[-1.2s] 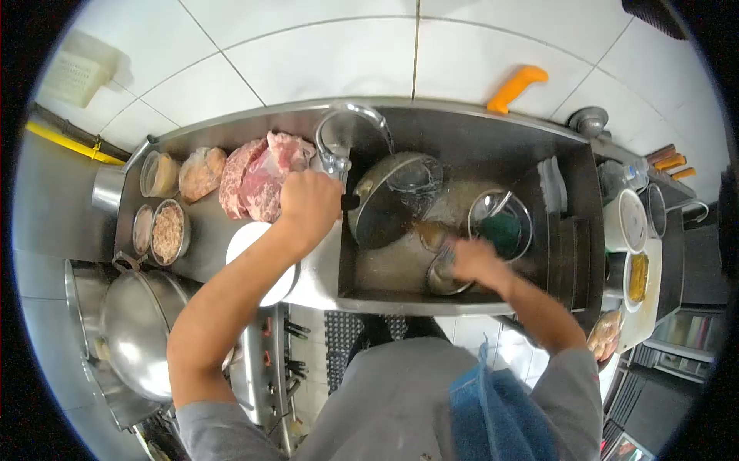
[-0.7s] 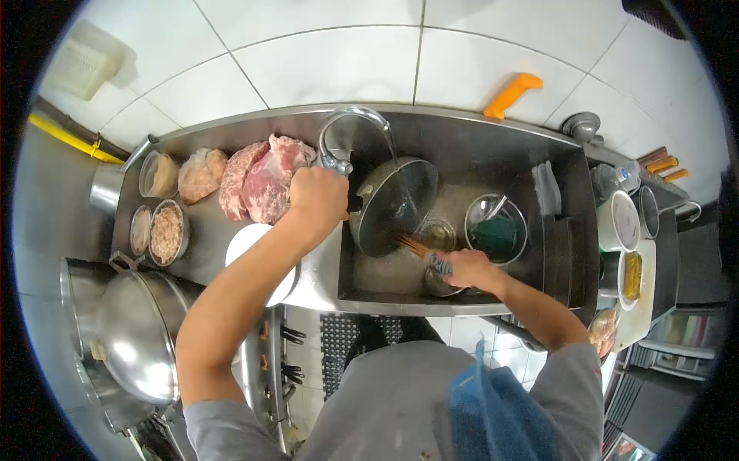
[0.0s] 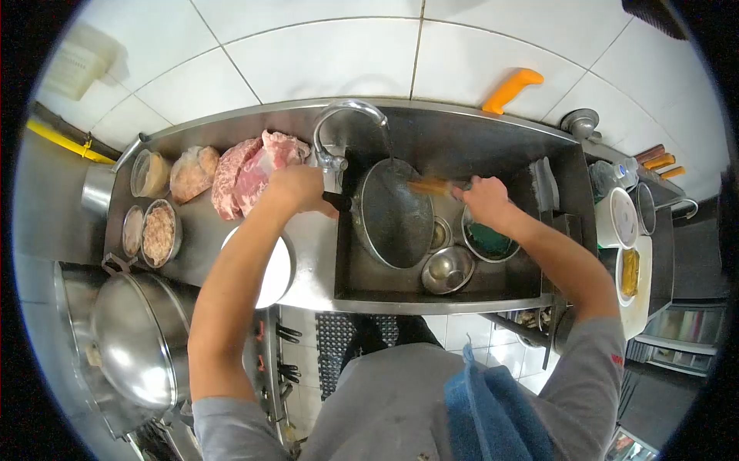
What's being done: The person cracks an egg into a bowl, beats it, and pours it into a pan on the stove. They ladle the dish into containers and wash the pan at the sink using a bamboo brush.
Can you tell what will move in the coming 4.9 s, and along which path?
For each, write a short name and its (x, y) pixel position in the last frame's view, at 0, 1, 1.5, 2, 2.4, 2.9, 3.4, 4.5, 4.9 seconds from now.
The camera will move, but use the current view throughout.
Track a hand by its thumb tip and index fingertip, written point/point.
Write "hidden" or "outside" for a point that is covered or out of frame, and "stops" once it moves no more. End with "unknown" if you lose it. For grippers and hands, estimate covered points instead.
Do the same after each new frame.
dark frying pan with black handle: (394, 213) (403, 211) (407, 212) (412, 195) (408, 187) (405, 193) (402, 196) (421, 207) (415, 210)
bamboo wok brush: (441, 188) (439, 190) (410, 207) (431, 236) (417, 249) (417, 251) (418, 258) (430, 259) (424, 242)
left hand: (332, 218)/(306, 199) (317, 237)/(303, 237) (324, 238)/(308, 238) (319, 248)/(312, 237) (317, 242)/(306, 234) (320, 249)/(306, 241) (320, 255)/(308, 246) (347, 256)/(326, 248) (339, 251)/(321, 240)
right hand: (474, 204)/(462, 191) (460, 204)/(448, 187) (429, 228)/(426, 202) (454, 273)/(448, 246) (435, 269)/(436, 245) (448, 272)/(445, 251) (449, 278)/(444, 258) (461, 287)/(447, 263) (452, 272)/(442, 242)

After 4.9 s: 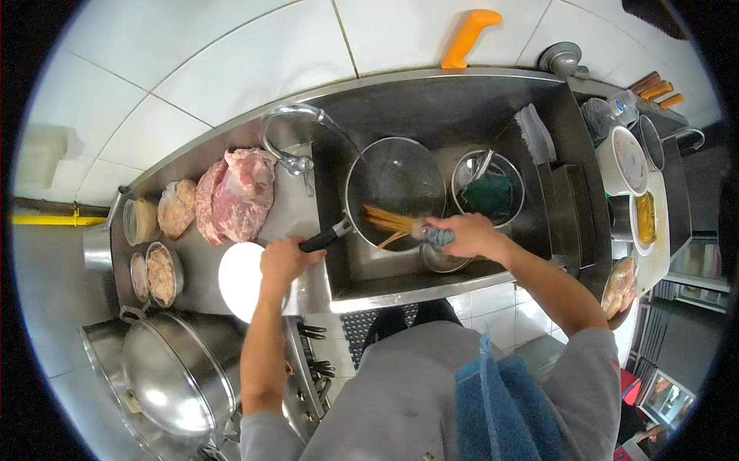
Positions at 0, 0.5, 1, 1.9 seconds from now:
bamboo wok brush: (410, 226) (437, 215) (435, 211) (418, 228)
right hand: (446, 253)/(430, 222) (462, 254)/(445, 227) (460, 256)/(443, 225) (454, 256)/(442, 227)

